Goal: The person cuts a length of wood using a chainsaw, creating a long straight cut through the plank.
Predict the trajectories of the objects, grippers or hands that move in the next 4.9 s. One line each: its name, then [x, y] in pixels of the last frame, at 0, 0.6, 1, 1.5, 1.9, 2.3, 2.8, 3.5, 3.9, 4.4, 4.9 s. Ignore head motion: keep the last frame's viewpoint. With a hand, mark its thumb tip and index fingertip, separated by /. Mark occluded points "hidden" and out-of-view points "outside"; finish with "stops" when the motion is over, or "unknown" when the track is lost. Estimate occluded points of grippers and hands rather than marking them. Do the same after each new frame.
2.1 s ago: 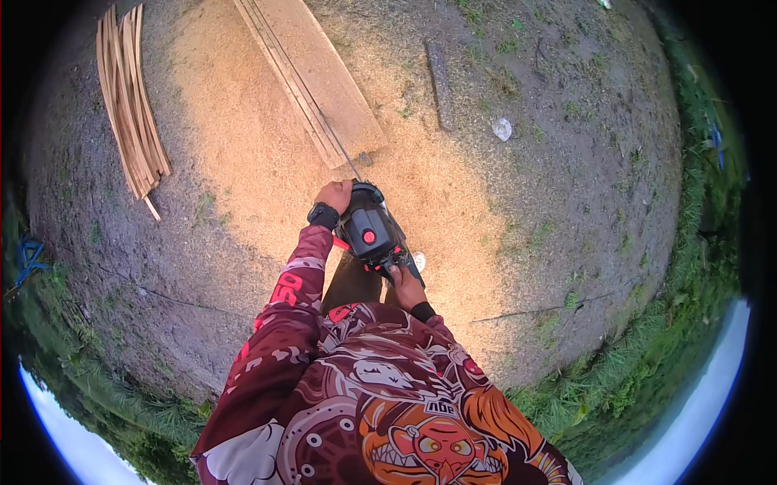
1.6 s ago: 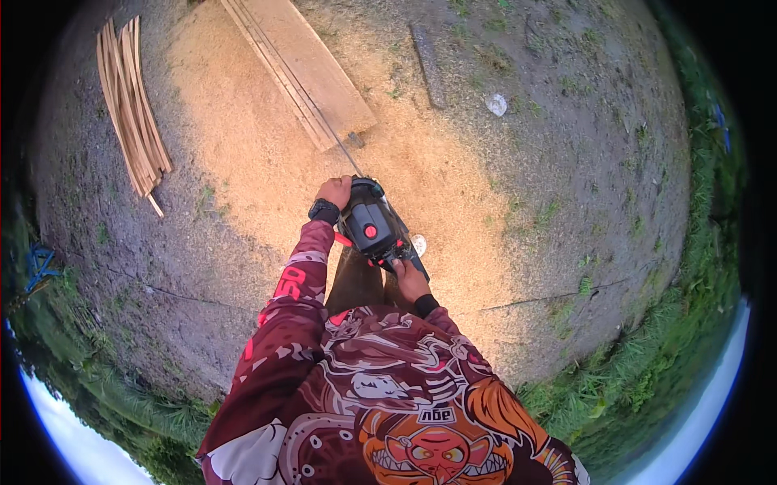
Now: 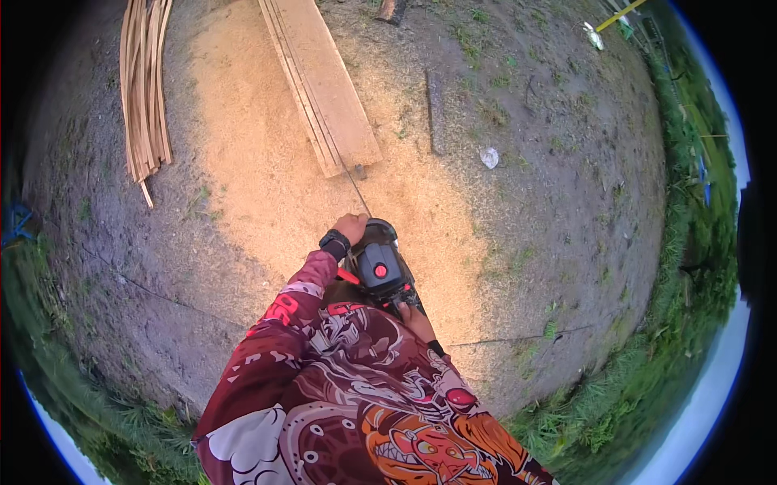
black and red chainsaw: [379, 259] [352, 249] [335, 229] [381, 234] [412, 284] [421, 294] [404, 306] [403, 301] [428, 288] [436, 304] [447, 319]
left hand: [363, 222]/[360, 223] [319, 230]/[312, 234] [283, 233]/[300, 245] [350, 292]/[368, 285] [412, 333]/[424, 322] [424, 334]/[432, 323] [404, 347]/[415, 336] [372, 342]/[388, 336] [388, 293]/[380, 295] [408, 289]/[403, 288] [427, 300]/[423, 297]
right hand: [403, 304]/[405, 310] [400, 270]/[409, 271] [387, 221]/[399, 222] [416, 194]/[420, 181] [415, 247]/[415, 226] [419, 259]/[419, 237] [407, 273]/[409, 249] [433, 272]/[438, 251] [480, 287]/[479, 278] [475, 326]/[476, 322] [476, 344]/[474, 345]

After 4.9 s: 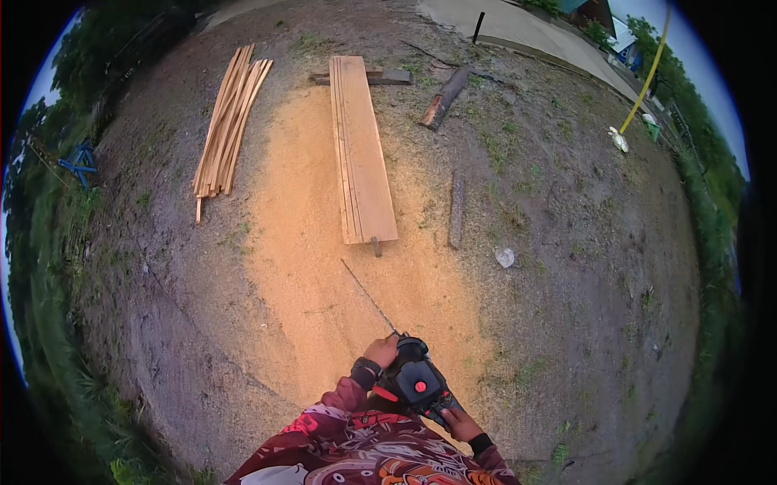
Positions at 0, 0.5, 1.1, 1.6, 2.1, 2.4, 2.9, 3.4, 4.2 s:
black and red chainsaw: [415, 376] [416, 384] [395, 365] [387, 362] [386, 359] [385, 359] [384, 355] [382, 348] [381, 341]
left hand: [398, 348]/[395, 346] [407, 344]/[399, 357] [390, 331]/[384, 343] [384, 328]/[377, 340] [382, 326]/[376, 335] [382, 325]/[376, 335] [382, 321]/[376, 330] [380, 315]/[374, 322] [379, 306]/[373, 316]
right hand: [443, 411]/[444, 417] [432, 422]/[432, 425] [404, 407]/[403, 409] [397, 399]/[398, 400] [395, 398]/[396, 398] [394, 398]/[394, 400] [393, 393]/[391, 394] [391, 389]/[389, 390] [389, 380]/[388, 382]

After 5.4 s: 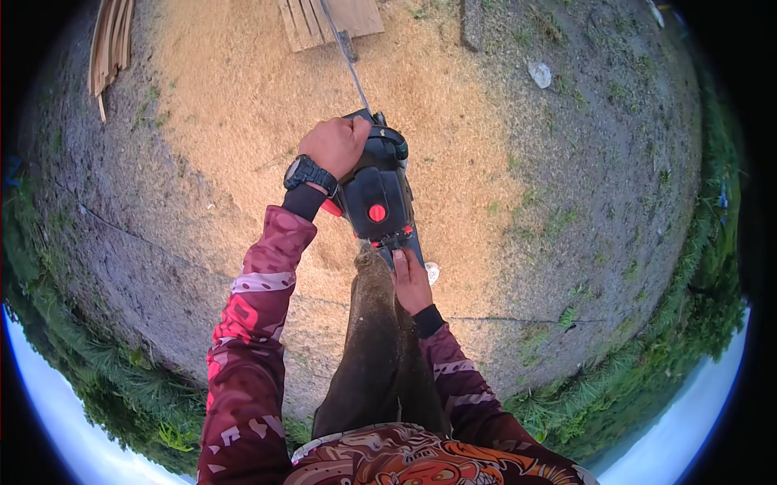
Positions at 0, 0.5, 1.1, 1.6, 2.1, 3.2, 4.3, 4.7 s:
black and red chainsaw: [374, 186] [370, 173] [363, 155] [355, 138] [349, 122] [339, 94] [328, 66] [323, 54]
left hand: [361, 119]/[350, 138] [355, 104]/[343, 123] [349, 84]/[336, 103] [339, 69]/[327, 87] [333, 52]/[323, 74] [324, 27]/[314, 51] [316, 3]/[306, 26] outside/[300, 11]
right hand: [398, 254]/[394, 255] [394, 243]/[391, 243] [389, 227]/[386, 228] [383, 212]/[380, 216] [376, 198]/[374, 206] [366, 169]/[363, 180] [354, 141]/[352, 150] [351, 128]/[349, 136]

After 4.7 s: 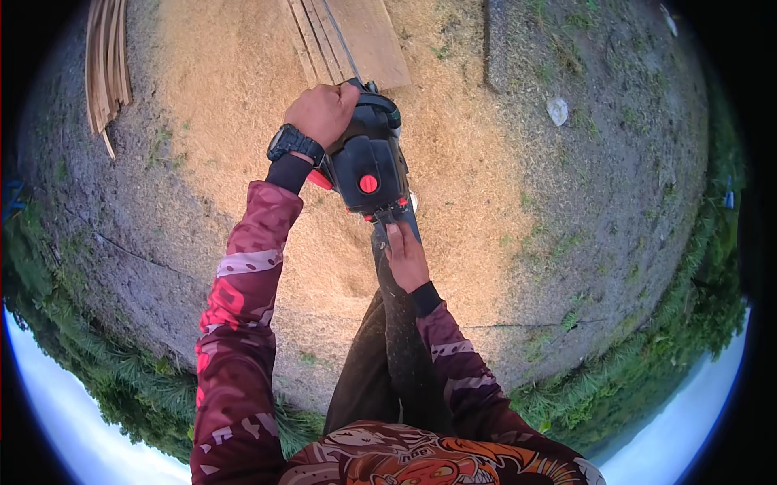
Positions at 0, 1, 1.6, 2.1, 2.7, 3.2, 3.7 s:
black and red chainsaw: [365, 156] [353, 126] [349, 109] [340, 93] [330, 72] [324, 55] [314, 37]
left hand: [351, 87]/[337, 104] [337, 56]/[323, 74] [331, 37]/[319, 60] [321, 20]/[311, 45] [309, 1]/[301, 26] outside/[297, 13] outside
right hand: [394, 228]/[389, 227] [383, 201]/[380, 201] [379, 185]/[375, 191] [371, 170]/[367, 179] [364, 150]/[361, 158] [355, 130]/[354, 140] [344, 113]/[347, 123]

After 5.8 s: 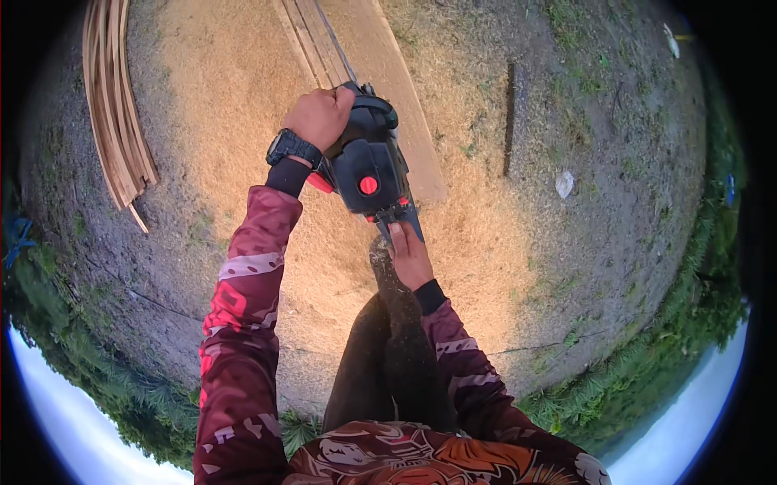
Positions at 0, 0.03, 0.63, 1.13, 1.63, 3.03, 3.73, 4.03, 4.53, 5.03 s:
black and red chainsaw: [365, 159] [366, 157] [358, 143] [351, 127] [345, 116] [328, 71] [321, 49] [316, 39] [308, 26] [297, 12]
left hand: [349, 92]/[335, 108] [350, 91]/[335, 106] [335, 75]/[323, 92] [331, 59]/[320, 79] [323, 47]/[314, 68] [308, 4]/[300, 29] outside/[293, 9] outside/[289, 0] outside outside
right hand: [397, 228]/[391, 229] [397, 226]/[391, 228] [387, 214]/[385, 217] [381, 199]/[378, 205] [377, 189]/[372, 195] [362, 144]/[359, 153] [354, 120]/[353, 130] [349, 110]/[348, 120] [341, 96]/[341, 109] [327, 77]/[326, 93]

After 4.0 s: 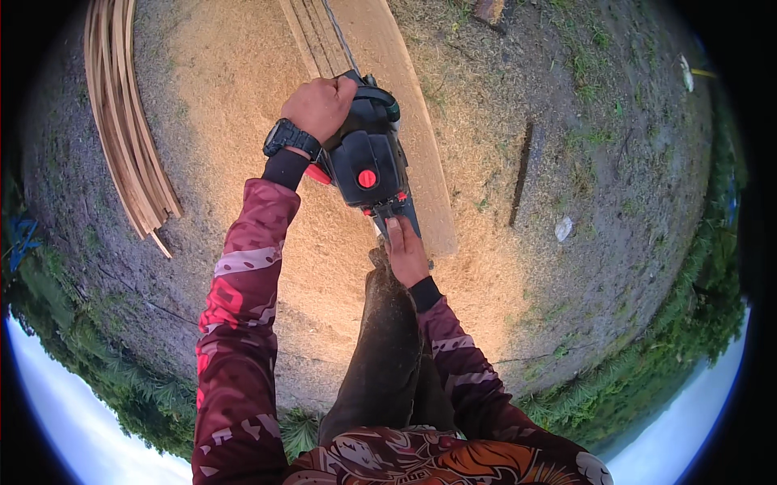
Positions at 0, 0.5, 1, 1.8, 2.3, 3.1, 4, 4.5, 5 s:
black and red chainsaw: [365, 152] [358, 139] [347, 122] [341, 93] [335, 76] [327, 60] [314, 25] [309, 13] [306, 2]
left hand: [346, 80]/[336, 99] [338, 65]/[325, 86] [324, 47]/[316, 70] [321, 19]/[310, 42] [319, 7]/[306, 26] outside/[299, 16] outside outside outside
right hand: [393, 223]/[389, 223] [388, 214]/[385, 217] [378, 200]/[373, 204] [375, 170]/[373, 178] [369, 153]/[368, 161] [360, 138]/[355, 152] [347, 99]/[346, 112] [340, 83]/[340, 97] [333, 67]/[334, 83]

